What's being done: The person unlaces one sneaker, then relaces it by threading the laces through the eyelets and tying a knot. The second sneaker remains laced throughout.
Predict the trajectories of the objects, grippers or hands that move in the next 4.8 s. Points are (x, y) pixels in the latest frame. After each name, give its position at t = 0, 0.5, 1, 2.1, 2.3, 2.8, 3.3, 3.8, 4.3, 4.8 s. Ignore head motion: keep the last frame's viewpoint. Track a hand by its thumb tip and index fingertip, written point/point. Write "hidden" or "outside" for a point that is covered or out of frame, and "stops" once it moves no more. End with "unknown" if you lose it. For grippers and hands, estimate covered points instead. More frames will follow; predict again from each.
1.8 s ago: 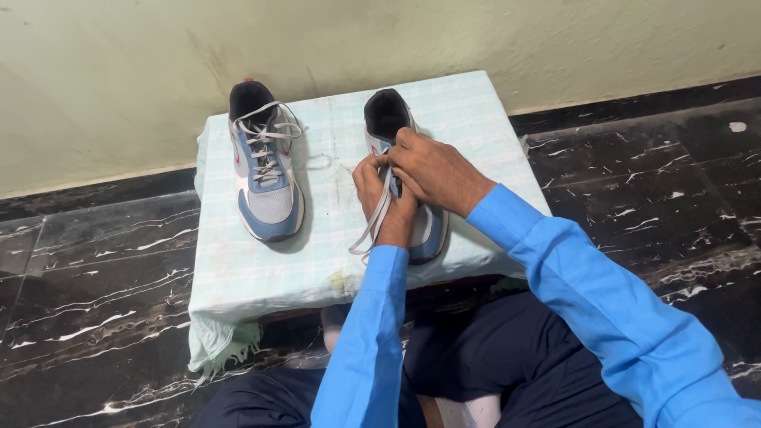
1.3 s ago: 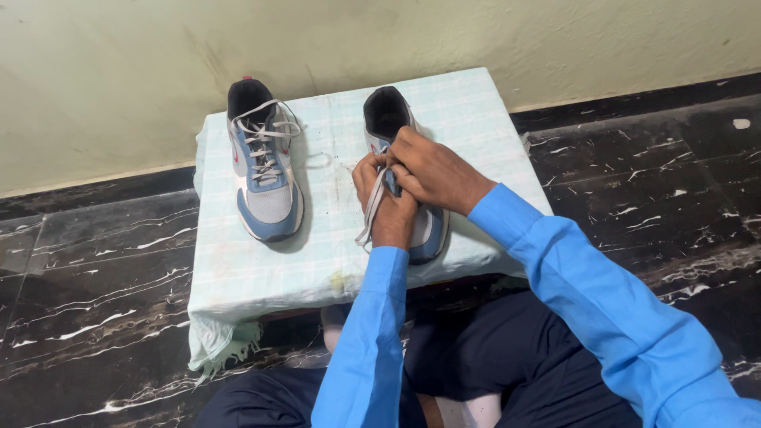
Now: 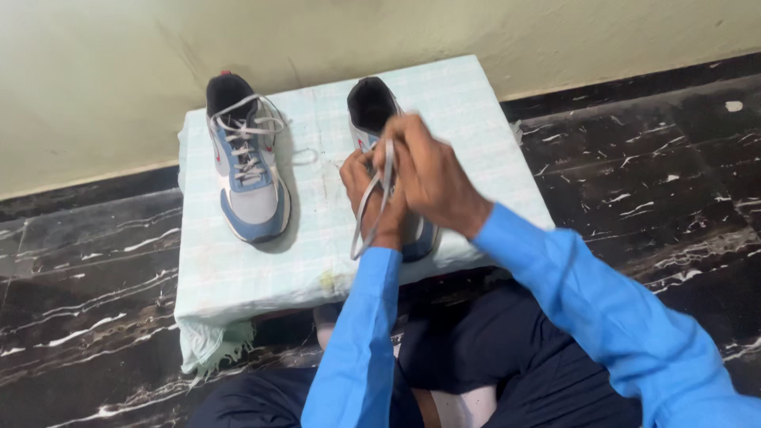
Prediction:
grey shoelace: (383, 181) (410, 64) (403, 154) (389, 122) (382, 137) (385, 136) (386, 162) (386, 146) (388, 152) (393, 194)
left hand: (403, 166)/(375, 153) (400, 172)/(374, 151) (415, 175)/(359, 152) (418, 182)/(357, 152) (419, 181)/(357, 151) (406, 169)/(361, 153) (406, 177)/(363, 160) (391, 181)/(362, 157) (398, 184)/(359, 165) (412, 182)/(360, 164)
right hand: (390, 147)/(389, 141) outside/(415, 2) (410, 155)/(412, 141) (393, 72)/(386, 67) (410, 61)/(406, 27) (384, 170)/(392, 161) (384, 180)/(396, 175) (388, 192)/(402, 189) (386, 200)/(387, 190) (412, 223)/(400, 227)

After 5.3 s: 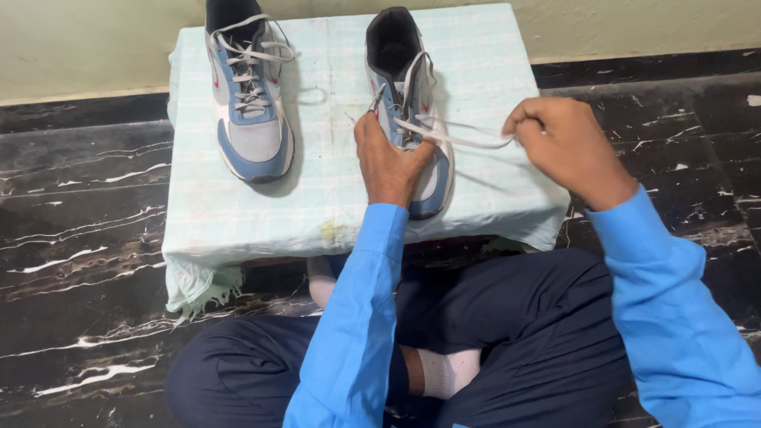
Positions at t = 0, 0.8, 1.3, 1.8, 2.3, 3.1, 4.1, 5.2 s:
grey shoelace: (446, 136) (406, 114) (489, 186) (447, 139) (420, 117) (423, 111) (411, 113) (423, 112)
left hand: (434, 138)/(381, 117) (414, 131)/(375, 112) (429, 133)/(381, 113) (432, 135)/(377, 110) (444, 136)/(376, 108) (405, 123)/(415, 103) (429, 131)/(402, 112) (421, 118)/(414, 120)
right hand: (521, 134)/(512, 135) (412, 140)/(425, 141) (575, 142)/(590, 157) (460, 83)/(442, 49) (437, 109)/(434, 99) (437, 114)/(428, 99) (409, 120)/(414, 110) (381, 175)/(374, 160)

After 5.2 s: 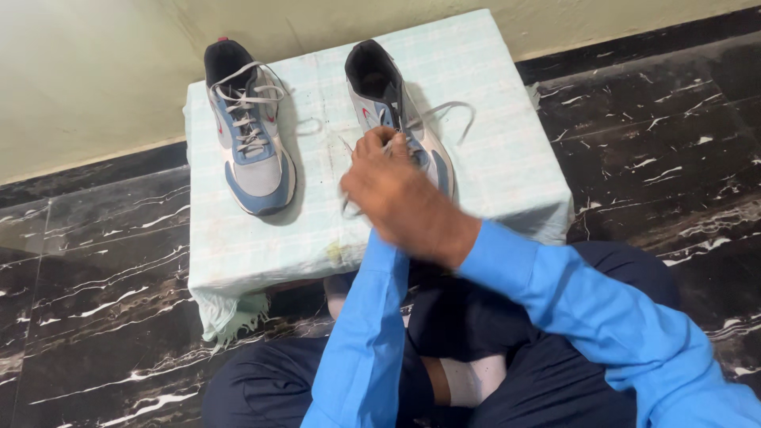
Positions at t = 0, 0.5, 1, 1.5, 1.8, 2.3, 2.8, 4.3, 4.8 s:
grey shoelace: (398, 137) (389, 174) (379, 173) (382, 196) (356, 222) (415, 185) (413, 197) (408, 127) (409, 137)
left hand: (401, 141)/(396, 143) (389, 143)/(392, 144) (391, 139)/(395, 149) (401, 148)/(393, 144) (430, 155)/(406, 148) (431, 157)/(371, 127) (422, 154)/(355, 123) (425, 155)/(363, 133) (424, 162)/(365, 129)
right hand: (359, 203)/(350, 190) (398, 143)/(398, 134) (366, 224)/(358, 216) (388, 146)/(396, 137) (352, 208)/(352, 200) (419, 132)/(423, 105) (413, 205)/(414, 185) (401, 154)/(405, 148) (400, 183)/(406, 173)

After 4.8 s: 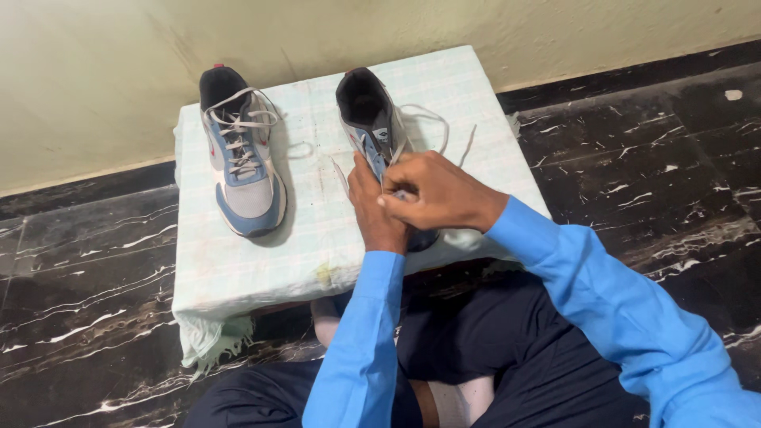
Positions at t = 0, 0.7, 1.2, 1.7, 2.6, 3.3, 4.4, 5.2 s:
grey shoelace: (398, 160) (420, 197) (431, 178) (404, 168) (386, 168) (395, 171) (398, 154) (373, 172)
left hand: (413, 184)/(355, 152) (423, 183)/(355, 155) (430, 181)/(357, 154) (417, 180)/(354, 154) (410, 177)/(353, 154) (426, 183)/(357, 156) (398, 172)/(398, 167) (328, 169)/(329, 168)
right hand: (389, 205)/(396, 195) (457, 215)/(435, 221) (470, 166)/(467, 150) (410, 200)/(419, 201) (389, 189)/(399, 186) (394, 148)/(406, 121) (405, 146)/(404, 113) (396, 149)/(398, 116)

